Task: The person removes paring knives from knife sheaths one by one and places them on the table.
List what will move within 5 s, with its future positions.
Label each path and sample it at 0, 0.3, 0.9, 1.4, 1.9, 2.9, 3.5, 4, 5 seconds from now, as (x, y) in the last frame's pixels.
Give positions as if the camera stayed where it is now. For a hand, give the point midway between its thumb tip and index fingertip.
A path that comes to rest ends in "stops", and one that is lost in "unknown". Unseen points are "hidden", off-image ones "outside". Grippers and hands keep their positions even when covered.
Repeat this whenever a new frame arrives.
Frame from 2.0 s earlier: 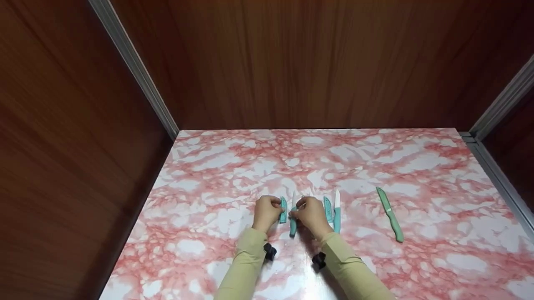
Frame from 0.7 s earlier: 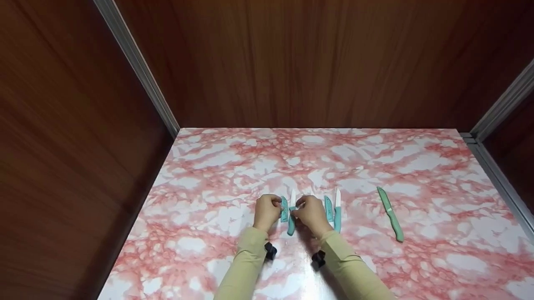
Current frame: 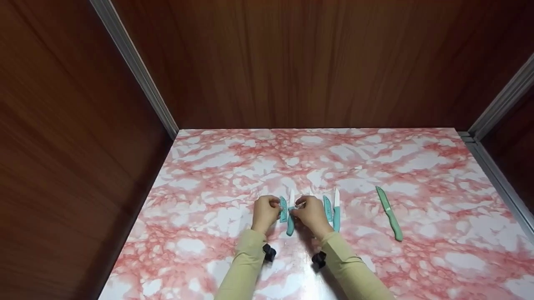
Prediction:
left hand: (283, 202) (281, 200) (292, 206) (315, 203) (338, 204) (383, 211) (392, 214) (396, 213) (389, 217)
right hand: (298, 204) (302, 197) (322, 197) (332, 204) (353, 213) (388, 227) stops

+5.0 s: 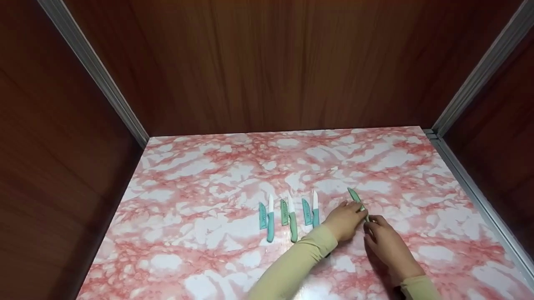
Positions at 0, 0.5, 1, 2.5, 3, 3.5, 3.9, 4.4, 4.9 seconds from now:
green-handled paring knife: (365, 215) (365, 215) (365, 214) (360, 212) (351, 216) (340, 222) (334, 228) (330, 230) (329, 233)
green knife sheath: (355, 197) (355, 198) (355, 197) (344, 198) (332, 204) (321, 213) (318, 221) (312, 226) (311, 233)
left hand: (366, 216) (365, 217) (366, 214) (361, 211) (350, 216) (336, 217) (332, 222) (327, 226) (329, 231)
right hand: (368, 225) (367, 219) (368, 219) (369, 214) (360, 219) (351, 225) (346, 231) (339, 228) (343, 230)

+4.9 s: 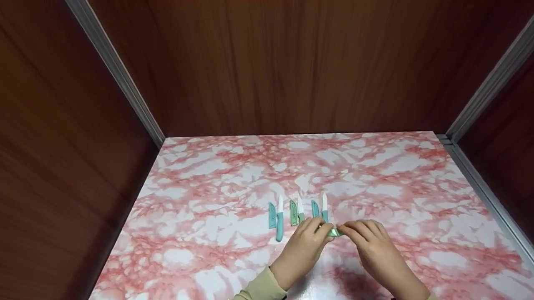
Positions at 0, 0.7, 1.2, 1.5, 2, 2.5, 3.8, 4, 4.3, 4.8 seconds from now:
right hand: (351, 230) (339, 234) stops

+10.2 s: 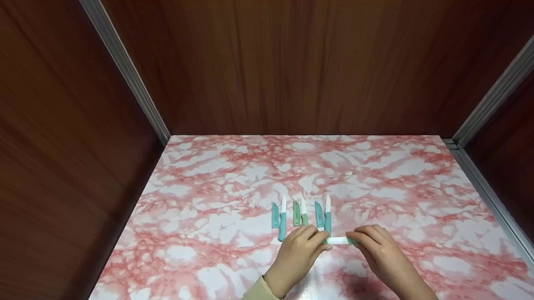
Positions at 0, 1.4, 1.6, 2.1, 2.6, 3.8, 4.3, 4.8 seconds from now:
left hand: (333, 239) (332, 239) (331, 239) (327, 236) (318, 230) (318, 242) (316, 240) (315, 235)

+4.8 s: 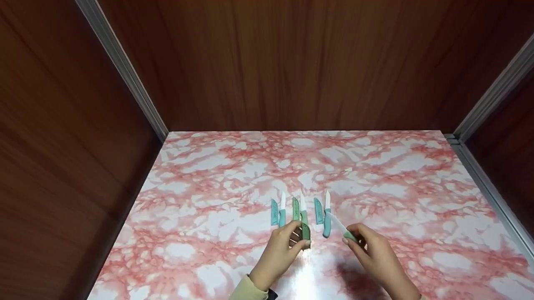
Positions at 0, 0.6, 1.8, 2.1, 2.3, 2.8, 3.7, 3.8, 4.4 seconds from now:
green-handled paring knife: (348, 235) (342, 234) (311, 237) (305, 235) (302, 233) (293, 232) (283, 225) (281, 223) (272, 220)
green knife sheath: (305, 234) (303, 236) (282, 233) (277, 232) (274, 231) (266, 227) (255, 224) stops
left hand: (314, 233) (310, 230) (288, 226) (283, 225) (279, 224) (272, 220) (260, 217) stops
right hand: (348, 234) (338, 230) (313, 234) (307, 230) (304, 228) (297, 228) (285, 218) (283, 216) (276, 214)

